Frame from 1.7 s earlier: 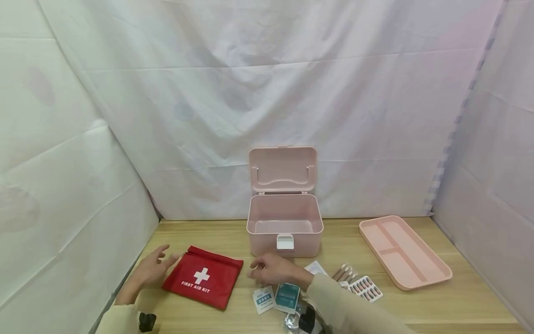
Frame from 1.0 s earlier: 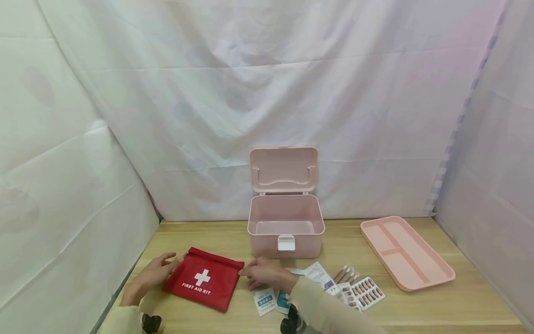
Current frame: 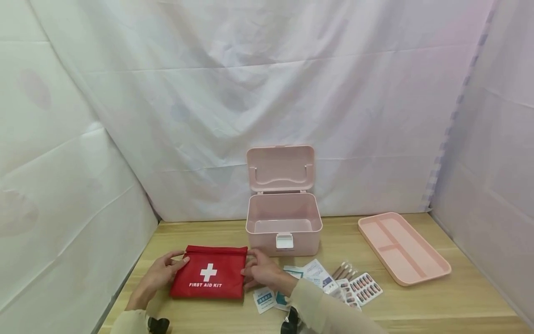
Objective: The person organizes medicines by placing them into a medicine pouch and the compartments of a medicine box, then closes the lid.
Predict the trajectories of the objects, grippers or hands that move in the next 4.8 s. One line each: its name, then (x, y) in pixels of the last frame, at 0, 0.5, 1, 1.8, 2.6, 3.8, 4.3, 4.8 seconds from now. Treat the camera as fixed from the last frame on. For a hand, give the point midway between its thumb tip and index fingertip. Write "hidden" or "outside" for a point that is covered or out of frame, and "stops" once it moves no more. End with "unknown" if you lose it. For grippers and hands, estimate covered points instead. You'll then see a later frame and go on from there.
red first aid pouch: (209, 273) (214, 272) (220, 268) (223, 268) (221, 270) (224, 312) stops
left hand: (184, 258) (185, 258) (187, 250) (206, 256) (207, 265) (213, 274) (209, 287) (210, 289)
right hand: (241, 266) (244, 269) (251, 267) (255, 262) (227, 278) (224, 303) (226, 308) (227, 307)

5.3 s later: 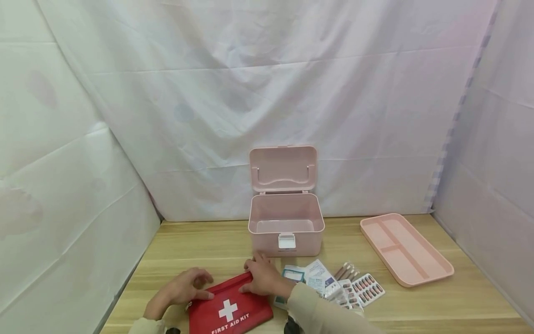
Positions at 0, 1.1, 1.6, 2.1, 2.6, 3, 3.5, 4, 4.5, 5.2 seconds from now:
red first aid pouch: (229, 307) (228, 292) (231, 272) (231, 271) (231, 269) (231, 270) (231, 270) (234, 269) stops
left hand: (211, 292) (213, 275) (215, 262) (219, 262) (216, 267) (217, 269) (219, 271) (220, 269) stops
right hand: (241, 284) (249, 269) (251, 258) (237, 268) (231, 274) (232, 277) (233, 284) (234, 295) (235, 302) (274, 269)

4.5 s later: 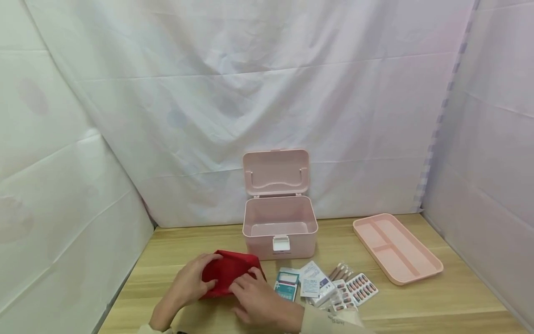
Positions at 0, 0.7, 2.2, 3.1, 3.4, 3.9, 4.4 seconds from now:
small pale blue-white sachet: (310, 288) hidden (319, 274) (288, 263) (268, 258) (240, 256) (233, 265)
right hand: (230, 305) (269, 271) (321, 270) (290, 262) (270, 256) (240, 255) (234, 266)

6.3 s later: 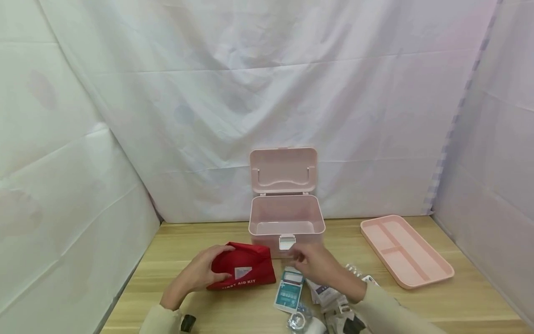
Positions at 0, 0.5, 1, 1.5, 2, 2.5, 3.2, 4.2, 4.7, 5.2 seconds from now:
white gauze packet with dark blue label: (323, 290) (323, 290) (326, 282) (324, 281) (323, 280) (326, 274) (306, 273) (269, 252) (243, 242) (241, 253)
right hand: (290, 263) (325, 264) (323, 280) (322, 278) (320, 274) (320, 266) (302, 265) (267, 247) (240, 241) (238, 255)

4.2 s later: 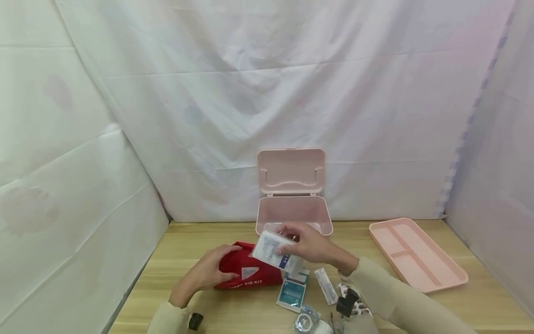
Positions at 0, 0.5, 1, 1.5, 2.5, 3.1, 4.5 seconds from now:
white gauze packet with dark blue label: (277, 253) (251, 244) (249, 255) (242, 261) (233, 268) (233, 270) (245, 268)
right hand: (274, 248) (248, 242) (245, 256) (242, 261) (238, 275) (240, 277) (277, 313)

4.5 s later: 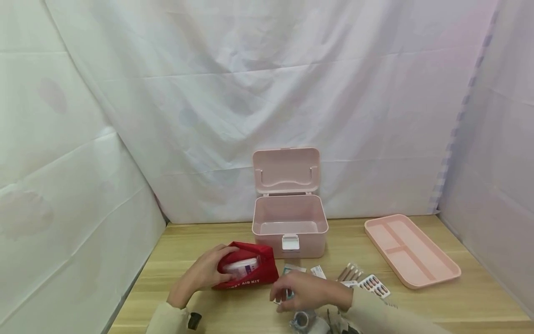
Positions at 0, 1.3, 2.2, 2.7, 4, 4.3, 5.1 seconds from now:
small white wipe sachet with teal band: hidden hidden (279, 329) (280, 325) (278, 314) (277, 309) (266, 270)
right hand: (273, 311) outside (279, 332) (275, 333) (270, 313) (270, 308) (261, 270)

